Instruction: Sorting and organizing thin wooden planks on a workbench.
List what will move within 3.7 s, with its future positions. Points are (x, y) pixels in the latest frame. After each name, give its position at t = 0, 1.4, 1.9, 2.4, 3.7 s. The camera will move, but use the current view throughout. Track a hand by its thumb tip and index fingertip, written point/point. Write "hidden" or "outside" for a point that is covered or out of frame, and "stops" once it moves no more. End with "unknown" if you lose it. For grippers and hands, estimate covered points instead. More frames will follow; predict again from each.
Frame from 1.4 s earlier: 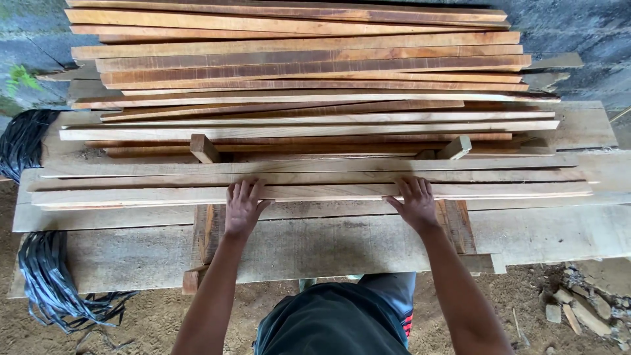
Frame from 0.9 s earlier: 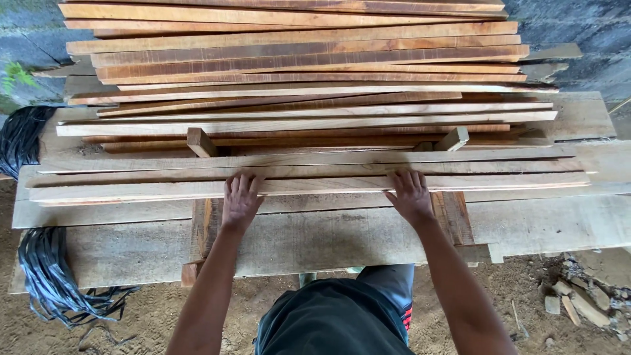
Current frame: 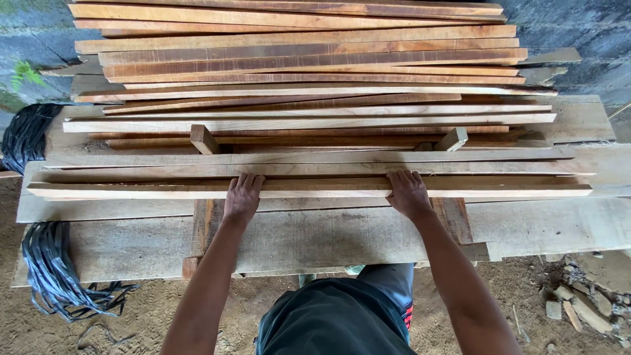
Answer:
long thin pale wooden plank: (314, 187) (319, 210) (319, 210) (316, 209) (318, 178)
left hand: (257, 191)/(261, 179) (266, 189)/(266, 179) (268, 188)/(265, 179) (276, 213)/(267, 201) (275, 184)/(260, 155)
right hand: (392, 191)/(388, 174) (387, 184)/(391, 177) (387, 183)/(390, 175) (377, 210)/(385, 195) (376, 183)/(388, 151)

